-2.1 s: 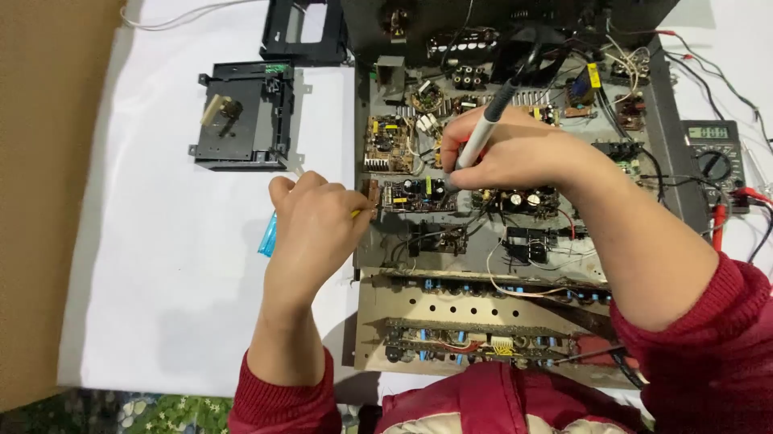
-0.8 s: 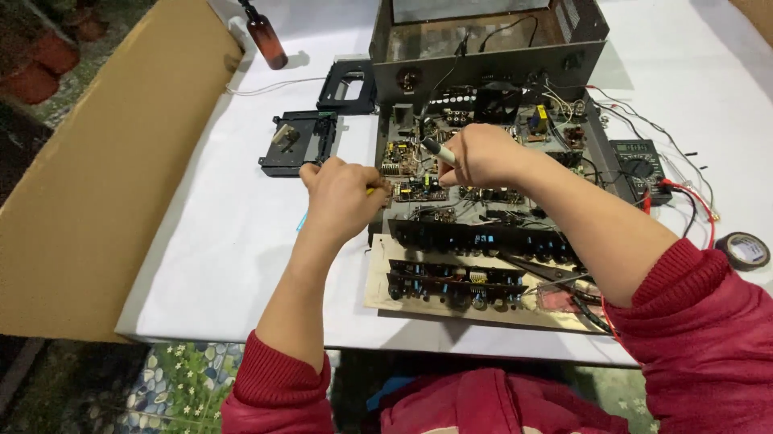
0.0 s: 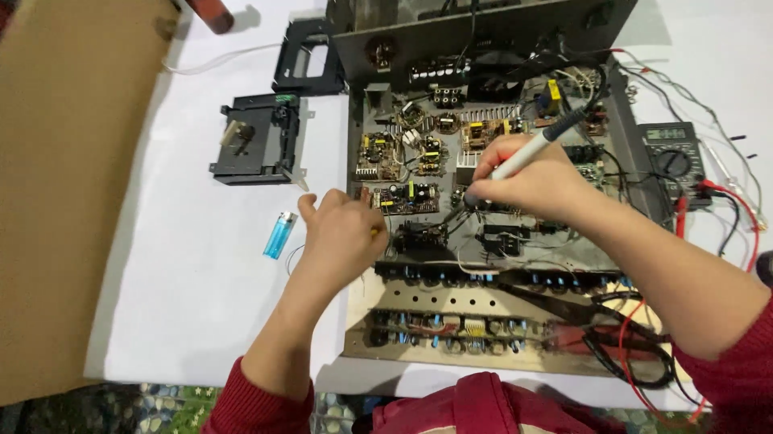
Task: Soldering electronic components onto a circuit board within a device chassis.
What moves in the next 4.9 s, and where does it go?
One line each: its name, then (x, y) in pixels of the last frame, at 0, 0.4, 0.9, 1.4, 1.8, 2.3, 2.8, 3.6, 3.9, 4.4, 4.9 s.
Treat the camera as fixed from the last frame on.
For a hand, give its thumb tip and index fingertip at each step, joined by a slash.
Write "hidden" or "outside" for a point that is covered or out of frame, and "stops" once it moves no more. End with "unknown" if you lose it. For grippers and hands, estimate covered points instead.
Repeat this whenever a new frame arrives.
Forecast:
white and grey soldering iron: (513, 164) (494, 164) (497, 171) (502, 170) (490, 173) (496, 173) (508, 156) (500, 185) stops
solder wire on yellow spool: (377, 233) hidden hidden hidden hidden hidden (380, 214) hidden hidden hidden hidden
left hand: (380, 231)/(380, 238) (386, 221)/(384, 223) (388, 229)/(384, 232) (379, 218)/(371, 240) (383, 228)/(381, 232) (382, 225)/(380, 234) (368, 207)/(360, 233) (377, 232)/(370, 256) (375, 229)/(367, 257) (370, 229)/(366, 253) (367, 246)/(368, 264)
right hand: (468, 193)/(476, 184) (461, 188)/(463, 182) (465, 193)/(467, 190) (463, 193)/(473, 189) (458, 194)/(459, 191) (463, 192)/(463, 191) (466, 181)/(477, 175) (457, 208)/(470, 207) (456, 208)/(472, 206) (453, 214)/(465, 214) (454, 212)/(467, 211)

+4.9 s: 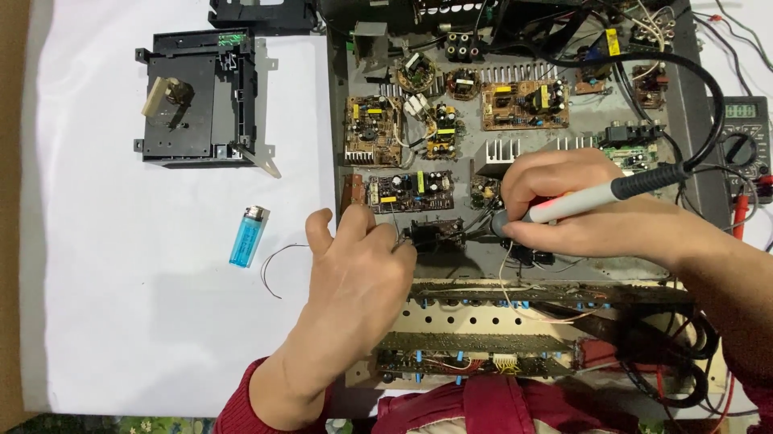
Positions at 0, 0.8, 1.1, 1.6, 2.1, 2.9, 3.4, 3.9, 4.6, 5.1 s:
white and grey soldering iron: (572, 203) (560, 212) (560, 212) (558, 215) (625, 187) outside (708, 177) (673, 183) stops
left hand: (375, 263)/(380, 292) (379, 278)/(394, 297) (383, 274)/(397, 294) (382, 276)/(397, 294) (381, 261)/(377, 311) (460, 220)/(461, 237) (473, 234)/(478, 246) (464, 237)/(471, 251) (457, 237)/(468, 252) (458, 240)/(468, 255)
right hand: (499, 226)/(520, 228) (493, 232)/(509, 234) (495, 234)/(511, 236) (494, 233)/(512, 234) (529, 216)/(548, 218) (717, 139)/(770, 111) (626, 196)/(668, 189) (600, 197)/(634, 195) (600, 197)/(632, 191) (599, 196)/(627, 189)

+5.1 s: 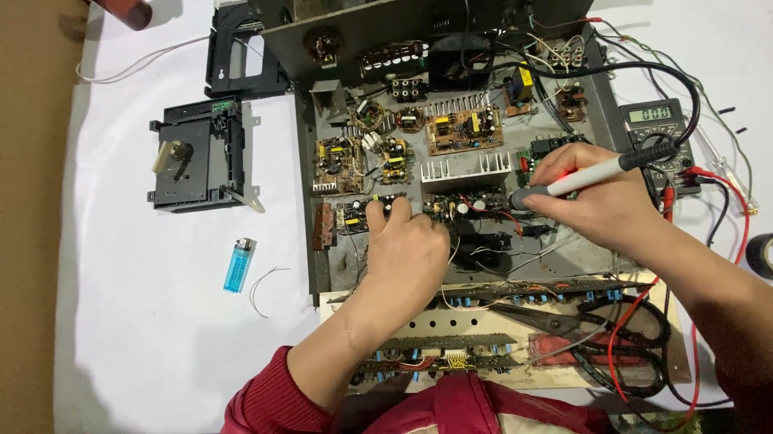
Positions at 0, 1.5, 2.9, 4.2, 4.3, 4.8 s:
white and grey soldering iron: (577, 180) (619, 143) (463, 186) (471, 180) stops
left hand: (412, 250)/(419, 262) (369, 221)/(370, 245) (365, 219)/(368, 230) (363, 232)/(363, 247) (362, 228)/(364, 242) (366, 226)/(367, 237)
right hand: (525, 199)/(547, 191) (555, 171)/(578, 158) (434, 197)/(442, 192) (442, 195)/(448, 187) stops

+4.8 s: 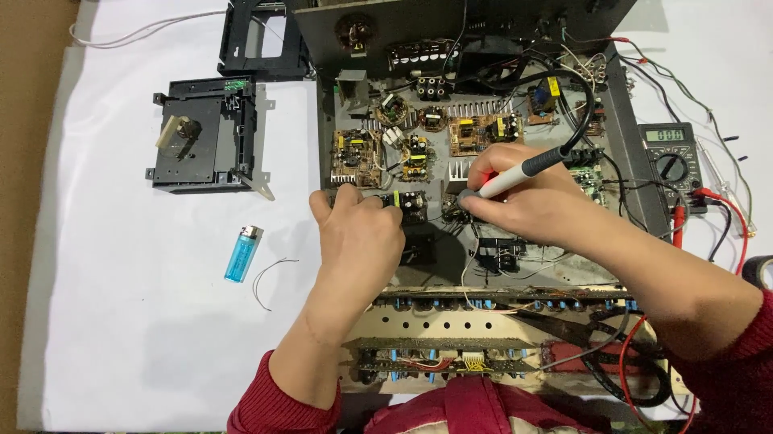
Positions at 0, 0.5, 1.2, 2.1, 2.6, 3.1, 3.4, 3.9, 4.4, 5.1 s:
white and grey soldering iron: (499, 183) (620, 115) (638, 169) (624, 172) (622, 172) (615, 172) (646, 159) (648, 175) (644, 176) (630, 177)
left hand: (386, 222)/(387, 234) (401, 212)/(391, 242) (482, 194)/(468, 213) (478, 195)/(477, 205) (477, 197)/(473, 207) (477, 201)/(473, 206) (482, 207)/(478, 209) stops
right hand: (469, 194)/(478, 188) (558, 147)/(581, 126) (595, 182)/(613, 174) (584, 183)/(601, 179) (580, 185)/(600, 183) (576, 185)/(593, 181) (599, 176)/(616, 168) (601, 189)/(620, 181) (596, 190)/(616, 183) (588, 191)/(609, 187)

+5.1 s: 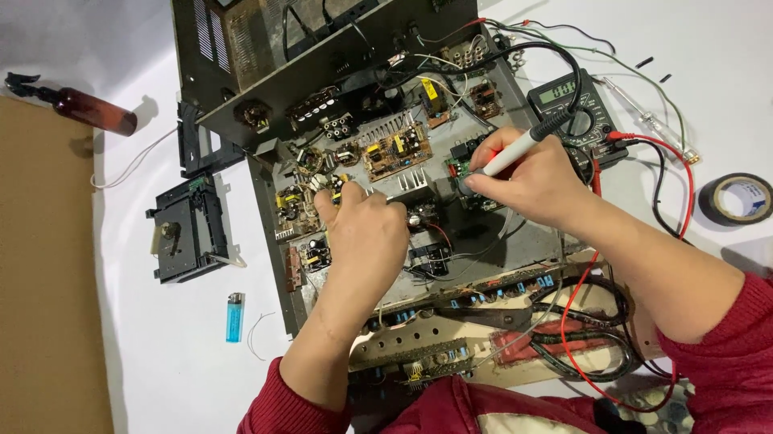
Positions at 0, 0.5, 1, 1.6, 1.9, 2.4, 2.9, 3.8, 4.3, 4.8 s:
white and grey soldering iron: (505, 158) (504, 158) (553, 117) (542, 128) (533, 139) (531, 151) (534, 151) (536, 151) (535, 150) (542, 147)
left hand: (393, 223)/(391, 232) (392, 223)/(390, 232) (413, 208)/(409, 217) (416, 203)/(416, 211) (414, 204)/(414, 212) (412, 209)/(416, 214) (413, 209)/(417, 215) (416, 212)/(417, 216) (417, 211)/(417, 215) (420, 207)/(423, 212)
right hand: (473, 183)/(489, 174) (476, 183)/(488, 173) (512, 144)/(526, 135) (504, 154)/(518, 148) (502, 160)/(514, 155) (494, 169)/(507, 163) (495, 167)/(508, 163) (495, 170)/(510, 166) (496, 168)/(509, 162) (503, 162)/(515, 160)

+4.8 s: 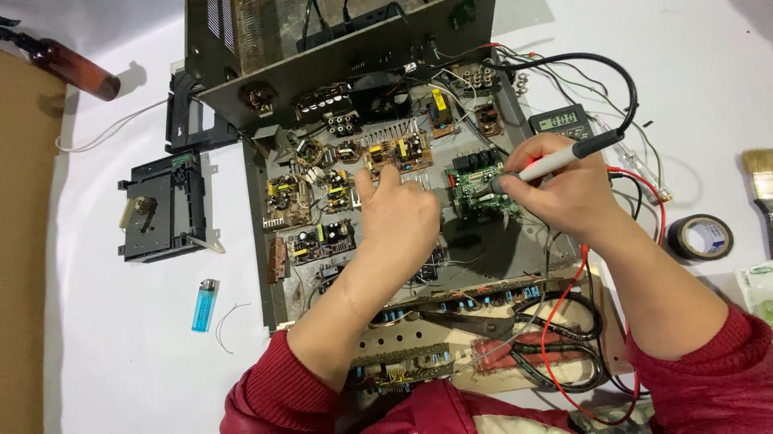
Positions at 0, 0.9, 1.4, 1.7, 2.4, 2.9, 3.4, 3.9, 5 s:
left hand: (419, 210)/(421, 215) (418, 212)/(419, 217) (419, 205)/(419, 210) (424, 202)/(423, 209) (426, 204)/(423, 212) (412, 196)/(412, 203) (430, 193)/(430, 198) (428, 175)/(429, 184) (427, 175)/(427, 186)
right hand: (505, 177)/(518, 175) (500, 180)/(513, 177) (496, 170)/(514, 168) (494, 172)/(509, 166) (491, 177)/(504, 171) (498, 167)/(514, 163) (497, 166)/(512, 162) (503, 161)/(513, 159) (496, 164)/(509, 161)

